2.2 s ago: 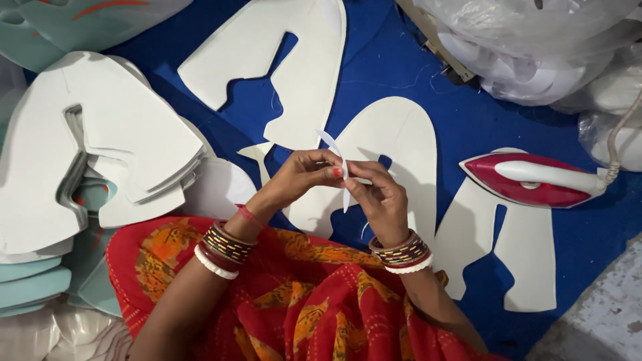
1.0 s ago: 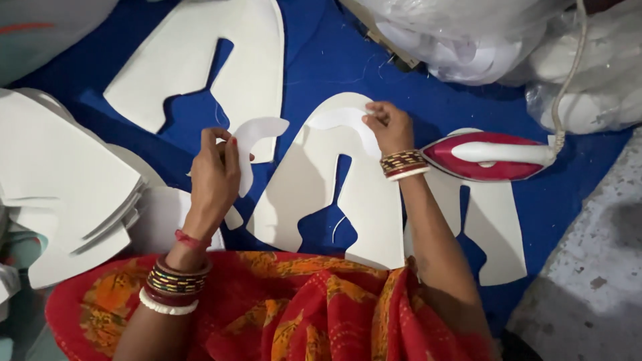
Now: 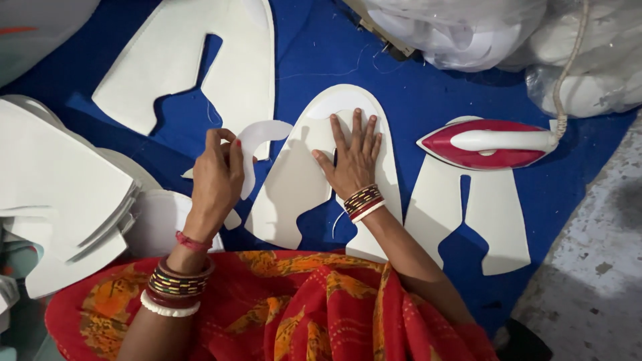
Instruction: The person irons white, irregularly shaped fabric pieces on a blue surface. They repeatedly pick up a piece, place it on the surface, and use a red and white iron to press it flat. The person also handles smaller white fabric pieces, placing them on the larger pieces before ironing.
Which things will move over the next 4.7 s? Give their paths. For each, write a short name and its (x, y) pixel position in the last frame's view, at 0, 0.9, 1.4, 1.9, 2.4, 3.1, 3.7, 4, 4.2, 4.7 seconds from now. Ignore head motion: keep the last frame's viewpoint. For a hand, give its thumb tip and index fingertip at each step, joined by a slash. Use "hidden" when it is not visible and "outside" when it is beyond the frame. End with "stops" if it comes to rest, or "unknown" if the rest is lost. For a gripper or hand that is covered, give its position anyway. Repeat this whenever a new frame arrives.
red and white iron: (487, 143) (487, 143) (487, 143) (481, 135) (479, 141) (502, 140) (495, 138) (506, 160) (499, 153) (464, 187)
small curved white fabric strip: (252, 137) (253, 138) (265, 146) (289, 185) (290, 194) (291, 191) (275, 194) (282, 189) (286, 191) (276, 187)
left hand: (238, 142)/(231, 139) (238, 144)/(232, 139) (249, 147)/(248, 139) (272, 175)/(273, 169) (273, 184)/(273, 180) (272, 183)/(272, 177) (255, 187)/(255, 182) (265, 184)/(266, 177) (272, 184)/(273, 178) (256, 183)/(258, 171)
right hand: (313, 153)/(335, 116) (316, 154)/(335, 116) (339, 152)/(357, 116) (482, 108)/(496, 122) (484, 115)/(495, 130) (523, 112)/(527, 137) (514, 108)/(521, 129) (540, 129)/(542, 153) (528, 126)/(531, 149) (466, 157)/(474, 170)

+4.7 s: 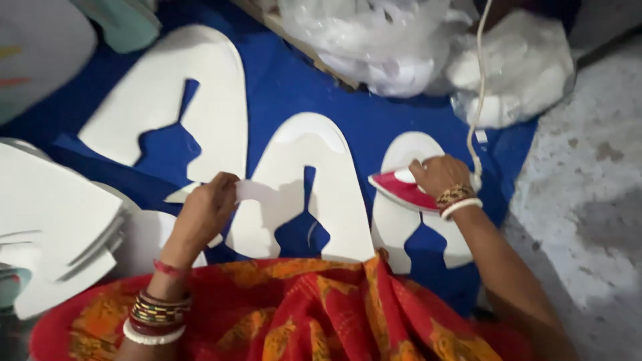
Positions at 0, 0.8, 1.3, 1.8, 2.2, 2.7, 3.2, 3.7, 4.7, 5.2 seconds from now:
red and white iron: (416, 186) (315, 128) (323, 127) stops
large white U-shaped fabric piece: (426, 214) (426, 214) (449, 196) outside (221, 79) (201, 84) stops
large white U-shaped fabric piece: (40, 201) (40, 201) (40, 201) (40, 201) (40, 201) (40, 201) outside (79, 160) (432, 198) (428, 190)
small curved white fabric strip: (253, 193) (246, 188) (227, 189) (230, 215) (233, 228) hidden hidden hidden (261, 196) (283, 196)
left hand: (234, 189)/(235, 180) (231, 183)/(233, 178) (206, 187)/(209, 179) (206, 205)/(210, 203) (204, 214)/(205, 213) (231, 205)/(231, 203) (230, 197)/(223, 177) (200, 193)/(202, 181) (247, 196)/(252, 184) (269, 206)/(268, 180)
right hand: (413, 159)/(422, 170) (308, 113)/(316, 96) (488, 212)/(502, 223) (413, 39)/(414, 34) (247, 109)/(255, 105) (101, 172)/(118, 149) (68, 198)/(88, 176) (176, 167)/(181, 141) (435, 216)/(438, 211) (298, 231)/(301, 207)

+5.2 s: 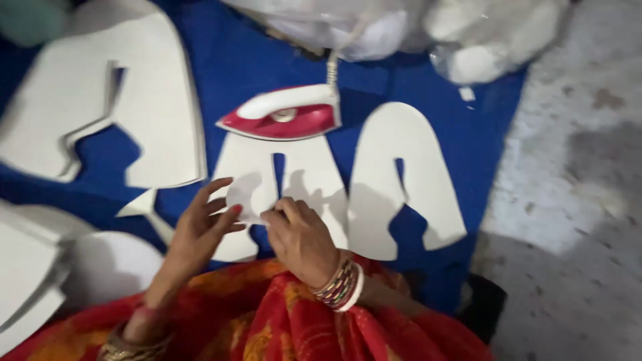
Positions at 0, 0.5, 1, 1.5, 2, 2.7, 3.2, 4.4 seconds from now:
red and white iron: (284, 113) (284, 113) (284, 113) (284, 113) (260, 113) (265, 112) (281, 103) (277, 113)
small curved white fabric strip: (251, 196) (396, 120) (395, 115) stops
left hand: (235, 211)/(231, 181) (232, 205)/(240, 198) (230, 203)/(237, 196) (231, 206)/(234, 196) (240, 223)/(239, 206) (246, 229)/(239, 205) stops
right hand: (270, 233)/(270, 207) (420, 138)/(426, 129) (412, 132)/(422, 117) (409, 133)/(419, 120) (249, 92)/(265, 83) (232, 111)/(268, 93) (251, 95)/(289, 83) (253, 106)/(293, 99)

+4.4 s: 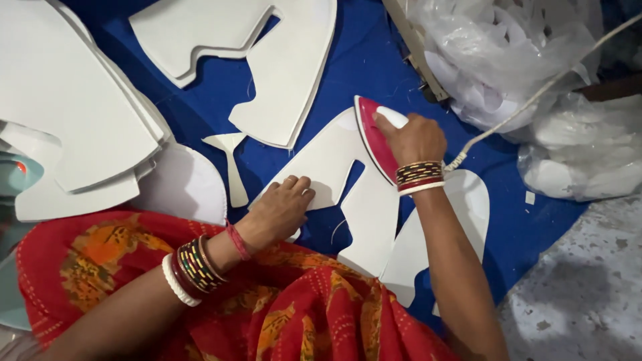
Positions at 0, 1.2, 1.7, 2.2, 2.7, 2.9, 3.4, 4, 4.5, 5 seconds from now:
red and white iron: (386, 135) (394, 129) (399, 136) (384, 149) (478, 187) (479, 197) stops
large white U-shaped fabric piece: (371, 183) (371, 183) (371, 183) (371, 183) (371, 183) (371, 183) (373, 182) (300, 38) (301, 38) (288, 42)
large white U-shaped fabric piece: (55, 90) (55, 90) (55, 90) (55, 90) (55, 90) (55, 90) (55, 90) (55, 90) (52, 67) (17, 0)
small curved white fabric strip: hidden hidden hidden (368, 117) (368, 117) (368, 117) (373, 118) outside outside outside
left hand: (305, 219)/(309, 194) (300, 222)/(310, 193) (299, 220)/(309, 192) (300, 222)/(309, 193) (305, 211)/(312, 192) (306, 208)/(312, 189) (302, 181)/(299, 158) (123, 46)/outside (163, 120)/(49, 66) (150, 169)/(10, 57)
right hand: (373, 120)/(406, 132) (384, 115)/(414, 124) (385, 126)/(416, 128) (370, 144)/(400, 138) (504, 170)/(501, 182) (501, 182)/(499, 191) (404, 194)/(422, 183) (321, 86)/(325, 82) (316, 86)/(327, 82) (327, 127)/(306, 115)

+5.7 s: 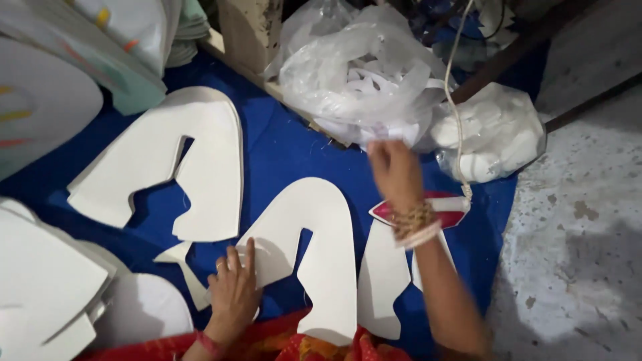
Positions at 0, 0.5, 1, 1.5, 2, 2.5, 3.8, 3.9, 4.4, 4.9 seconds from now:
large white U-shaped fabric piece: (323, 246) (318, 232) stops
bunch of curved white fabric strips: hidden hidden (370, 74) (309, 161) (258, 250) (265, 266) (250, 264) (249, 256) (209, 233) (207, 228)
small curved white fabric strip: hidden hidden hidden hidden hidden hidden (254, 256) (261, 245) (319, 195) (301, 179)
left hand: (259, 292)/(249, 241) (237, 270)/(244, 251) unknown
right hand: (373, 151)/(374, 148) (360, 107)/(378, 91) (371, 81)/(383, 64) (311, 171)/(320, 153) (253, 297)/(260, 256) (267, 283)/(266, 258) (266, 270)/(258, 260) (284, 257)/(280, 252) (332, 196)/(337, 194) (317, 176)/(320, 168)

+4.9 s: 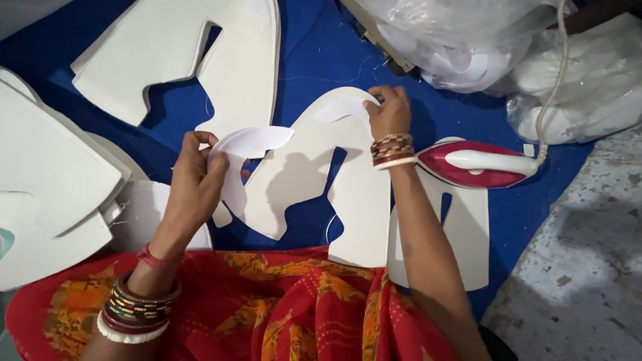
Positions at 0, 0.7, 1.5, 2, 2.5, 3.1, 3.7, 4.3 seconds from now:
red and white iron: (478, 164) (478, 164) (478, 164) (482, 161) (468, 153) (480, 169) (456, 153) (447, 173)
bunch of curved white fabric strips: (239, 148) (249, 155) (256, 160) (259, 157) (258, 166) (249, 166) (261, 170) (265, 170)
left hand: (224, 153)/(219, 146) (234, 158)/(228, 151) (244, 165)/(239, 155) (246, 165)/(247, 148) (247, 169)/(248, 155) (234, 169)/(235, 155) (246, 173)/(248, 158) (250, 176)/(253, 159)
right hand: (365, 106)/(371, 97) (309, 141)/(332, 107) (309, 143)/(332, 107) (449, 134)/(461, 134) (481, 132)/(496, 149) (509, 145)/(516, 168) (479, 130)/(492, 142) (458, 156)/(472, 158)

